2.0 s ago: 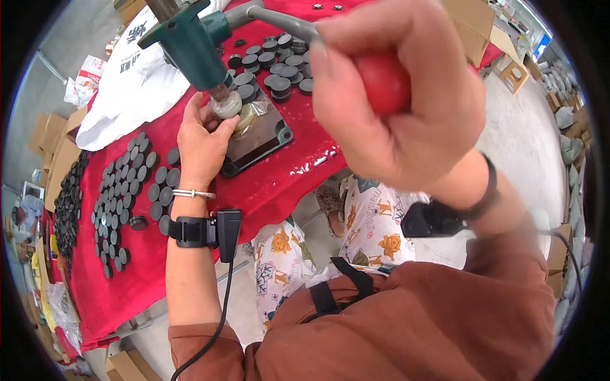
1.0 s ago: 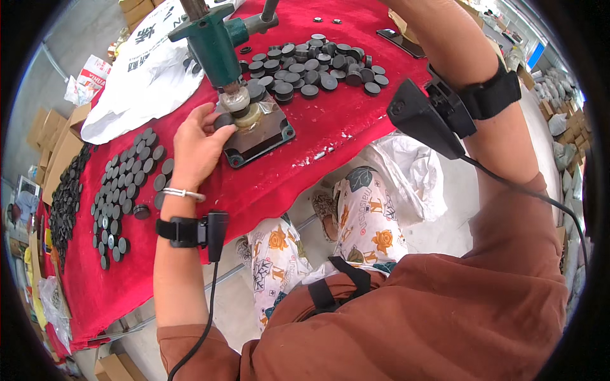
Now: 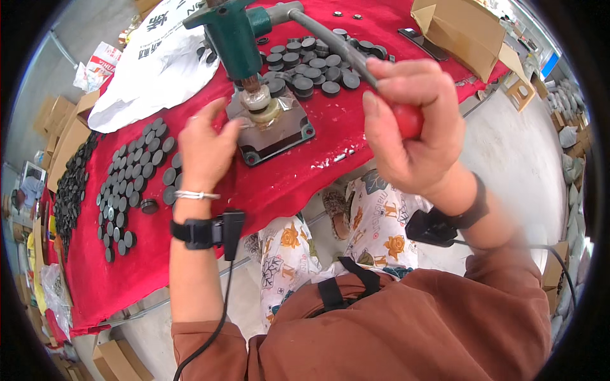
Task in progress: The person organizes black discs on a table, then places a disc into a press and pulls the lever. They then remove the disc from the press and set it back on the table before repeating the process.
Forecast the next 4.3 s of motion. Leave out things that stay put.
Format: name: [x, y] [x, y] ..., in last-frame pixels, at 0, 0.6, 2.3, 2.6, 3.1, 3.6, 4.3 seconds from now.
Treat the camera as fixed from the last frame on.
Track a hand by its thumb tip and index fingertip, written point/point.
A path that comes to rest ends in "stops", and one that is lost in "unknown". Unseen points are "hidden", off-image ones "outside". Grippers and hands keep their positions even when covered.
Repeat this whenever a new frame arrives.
press lever with red knob: [335, 44] [329, 4] [342, 48] [342, 20] [321, 3] [331, 9] [338, 47]
black disc: hidden [189, 150] [334, 124] stops
black disc: hidden hidden hidden [206, 177] [254, 108] [253, 109] [273, 92]
left hand: [238, 122]/[214, 99] [197, 148]/[184, 140] [239, 129]/[217, 105] [210, 189]/[203, 161] [253, 118]/[232, 91] [261, 111]/[229, 87] [225, 128]/[198, 105]
right hand: [361, 95]/[379, 88] [349, 5]/outside [357, 111]/[373, 110] [376, 23]/[383, 7] [355, 6]/outside [382, 52]/[381, 28] [361, 108]/[366, 98]

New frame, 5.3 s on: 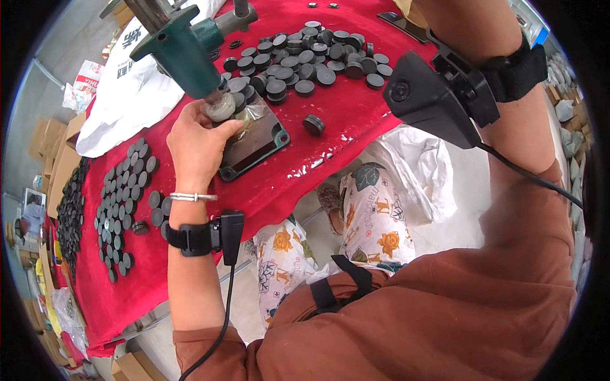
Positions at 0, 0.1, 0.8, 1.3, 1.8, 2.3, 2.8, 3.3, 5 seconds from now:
press lever with red knob: [241, 6] [239, 4] [291, 58] outside outside outside outside outside outside
black disc: [218, 121] [220, 121] [223, 125] [237, 109] hidden hidden hidden hidden hidden
left hand: [236, 125]/[206, 105] [238, 122]/[211, 101] [233, 124]/[201, 104] [287, 150]/[211, 111] [297, 111]/[247, 80] [334, 54]/[290, 32] [355, 158]/[346, 152] [357, 144]/[336, 155] [300, 113]/[281, 84]
right hand: outside outside [313, 128]/[326, 117] unknown

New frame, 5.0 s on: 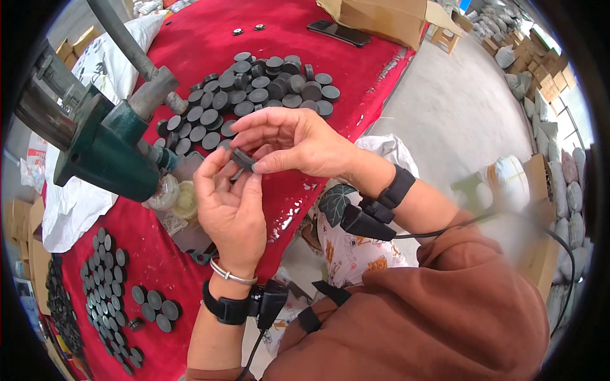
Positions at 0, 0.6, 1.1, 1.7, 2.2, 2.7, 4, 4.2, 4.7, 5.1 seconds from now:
black disc: [135, 325] [135, 325] [135, 325] [135, 325] [139, 320] [143, 277] hidden hidden hidden hidden
bunch of black discs: [105, 291] [105, 291] [105, 291] [105, 291] [105, 291] [105, 291] [105, 291] [103, 306] [113, 301] [146, 288]
left hand: [255, 175]/[225, 147] [258, 180]/[226, 150] [290, 199]/[289, 186] [191, 316]/[144, 308] [146, 353]/[124, 351] [147, 349]/[135, 344] [142, 335]/[111, 337] [133, 345]/[107, 339] [147, 329]/[121, 317] [169, 307]/[136, 293]
right hand: [257, 169]/[232, 131] [255, 177]/[233, 145] [240, 103]/[241, 99] outside [153, 324]/[137, 308] [145, 269]/[158, 270] [144, 292]/[118, 274] [113, 301]/[92, 272] [127, 300]/[112, 284] [151, 277]/[130, 266]

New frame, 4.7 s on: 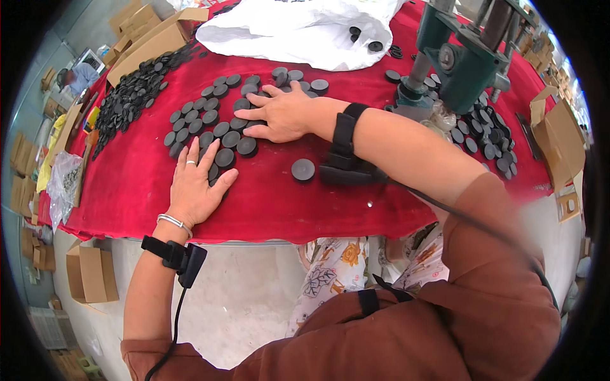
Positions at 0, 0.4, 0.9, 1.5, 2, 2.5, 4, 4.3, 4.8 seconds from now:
bunch of black discs: [234, 124] [296, 145] [295, 160] [295, 160] [295, 160] [295, 160] [298, 147] [296, 149] [324, 140]
left hand: [233, 175]/[215, 142] [291, 179]/[272, 140] [188, 153]/[180, 139] [217, 142]/[210, 123] [181, 125]/[164, 116] [197, 119]/[179, 99] [236, 141]/[226, 120] [241, 145]/[234, 124] [238, 149]/[232, 132]
right hand: [248, 136]/[240, 114] [303, 145]/[286, 119] [246, 131]/[240, 118] [280, 87]/[267, 75] [282, 101]/[282, 94] [203, 108]/[197, 102] [276, 75]/[273, 70] [290, 92]/[281, 90] [458, 91]/[450, 85]

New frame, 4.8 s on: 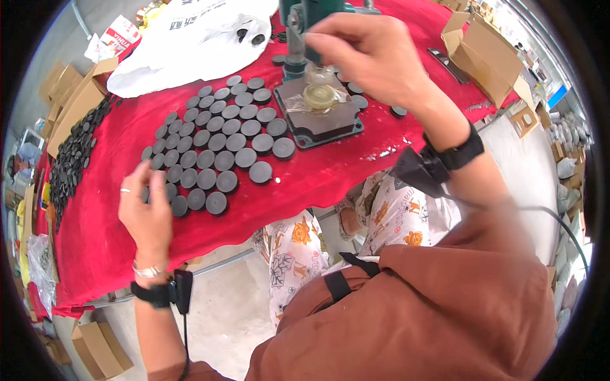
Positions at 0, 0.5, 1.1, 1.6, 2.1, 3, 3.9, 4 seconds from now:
press lever with red knob: hidden outside outside outside [408, 8] [427, 52] [380, 36] [380, 36]
black disc: [283, 148] [289, 144] [317, 92] [327, 88] [326, 90] [373, 100] hidden hidden
left hand: [157, 175]/[148, 162] [287, 154]/[268, 143] [300, 105]/[285, 84] [309, 98]/[288, 72] [310, 98]/[269, 71] [270, 148]/[258, 138] [294, 92]/[279, 65] [291, 94]/[279, 68]
right hand: [316, 43]/[312, 43] [412, 18]/[406, 25] outside outside outside [425, 97]/[441, 97] [370, 104]/[391, 95] [367, 106]/[390, 93]

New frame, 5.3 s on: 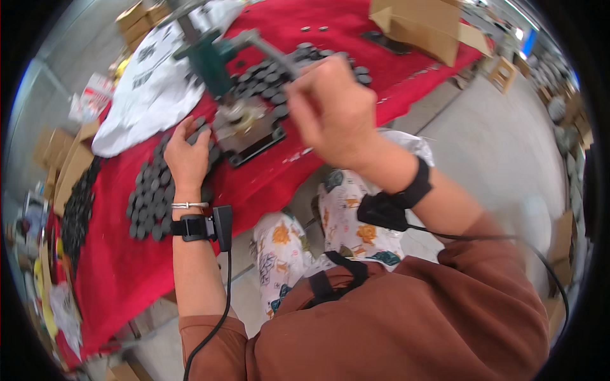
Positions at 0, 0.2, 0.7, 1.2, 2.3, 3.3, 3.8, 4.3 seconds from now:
press lever with red knob: [276, 55] [267, 50] [262, 42] [262, 47] [255, 28] [284, 63] [249, 22] outside
black disc: hidden [204, 167] [213, 148] [213, 154] [233, 118] [245, 103] stops
left hand: [209, 132]/[192, 120] [207, 165]/[196, 156] [213, 154]/[204, 146] [215, 163]/[206, 152] [240, 124]/[226, 104] [241, 131]/[207, 112] [246, 119]/[226, 106] [238, 124]/[225, 119]
right hand: [291, 96]/[300, 90] [280, 57]/[291, 51] [255, 2]/outside outside outside [296, 103]/[302, 95] unknown

